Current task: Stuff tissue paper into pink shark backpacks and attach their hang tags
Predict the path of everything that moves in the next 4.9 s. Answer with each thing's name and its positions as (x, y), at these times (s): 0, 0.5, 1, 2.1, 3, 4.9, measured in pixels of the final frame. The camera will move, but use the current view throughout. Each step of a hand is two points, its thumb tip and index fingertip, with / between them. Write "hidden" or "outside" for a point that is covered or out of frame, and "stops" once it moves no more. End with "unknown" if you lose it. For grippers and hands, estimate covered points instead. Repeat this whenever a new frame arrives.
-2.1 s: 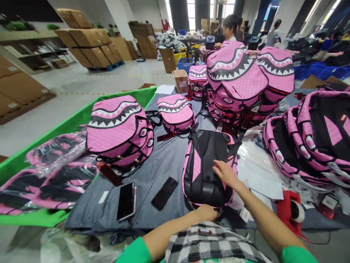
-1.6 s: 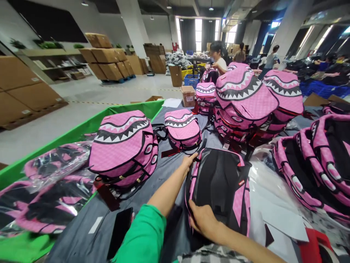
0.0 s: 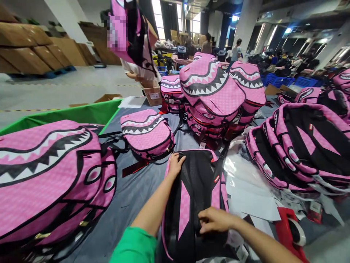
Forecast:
pink shark backpack: (196, 205) (196, 195) (194, 195) (194, 191) (200, 196) (195, 191)
left hand: (185, 156)/(184, 156) (212, 166)/(215, 163) unknown
right hand: (201, 218)/(203, 219) (217, 153)/(218, 152) (217, 176)/(219, 176) (196, 157)/(195, 149) (200, 163)/(197, 160) (179, 163)/(176, 156)

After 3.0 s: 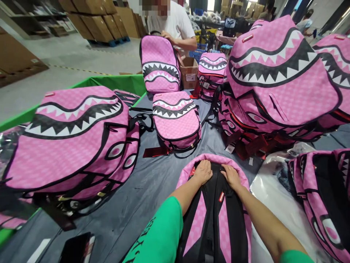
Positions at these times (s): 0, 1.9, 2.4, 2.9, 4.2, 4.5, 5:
pink shark backpack: (214, 212) (210, 205) (212, 200) (211, 199) (251, 236) outside outside
left hand: (213, 170)/(211, 163) (219, 183)/(216, 169) (223, 214)/(221, 201) (215, 226)/(214, 226) (223, 236)/(214, 222) outside outside
right hand: (222, 170)/(220, 165) (200, 164)/(199, 154) (213, 199)/(214, 184) (203, 239)/(199, 233) (318, 238)/(312, 232) unknown

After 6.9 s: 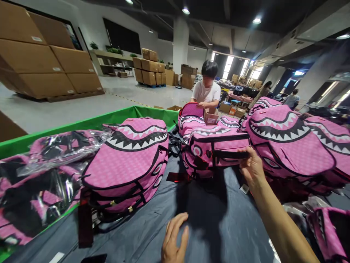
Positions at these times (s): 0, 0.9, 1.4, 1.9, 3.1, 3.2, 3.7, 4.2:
pink shark backpack: (216, 148) outside outside outside outside outside outside outside

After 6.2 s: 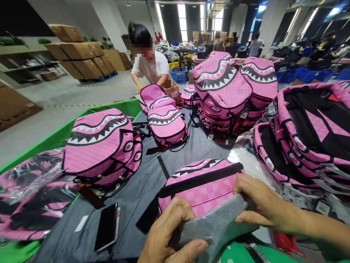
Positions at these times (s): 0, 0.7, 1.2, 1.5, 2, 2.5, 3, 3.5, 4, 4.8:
pink shark backpack: (200, 197) (199, 187) (202, 195) (205, 197) (200, 226) (199, 232) (198, 234) (199, 240) (199, 238) (202, 235)
white tissue paper sheet: (213, 226) (198, 158) (201, 175) (206, 176) (204, 217) (207, 262) (199, 259) (203, 255) (207, 259) (205, 255)
right hand: (237, 221)/(240, 203) (210, 172)/(216, 162) (220, 196)/(222, 176) (227, 173)/(225, 172) (232, 208)/(230, 214) (217, 242)/(219, 235) (219, 236)/(224, 229) (227, 256)/(225, 229) outside/(233, 226) (232, 252)/(223, 225)

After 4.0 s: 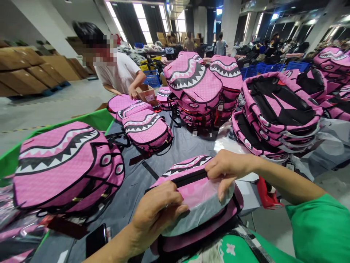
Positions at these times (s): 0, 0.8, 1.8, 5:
pink shark backpack: (194, 205) (195, 202) (194, 191) (180, 183)
white tissue paper sheet: (200, 208) (198, 205) (199, 196) (184, 152)
left hand: (186, 204)/(179, 210) (184, 206)/(180, 210) (181, 215)/(186, 211) (202, 132)/(195, 148)
right hand: (220, 202)/(218, 185) (216, 193)/(211, 187) (219, 194)/(231, 192) (190, 139)/(202, 145)

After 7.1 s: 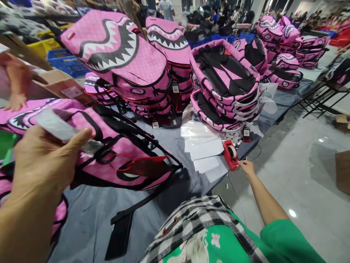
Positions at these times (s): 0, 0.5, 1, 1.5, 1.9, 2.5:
pink shark backpack: (112, 150) (104, 152) stops
white tissue paper sheet: (214, 170) (214, 170) (214, 171) (213, 173) (204, 166) (175, 183)
left hand: (100, 123)/(75, 129) (119, 189)/(90, 178) (126, 200)/(121, 193) (183, 200)/(189, 197) (208, 179)/(204, 165) (130, 176)/(116, 173)
right hand: (237, 157)/(239, 162) (239, 168)/(241, 173) unknown

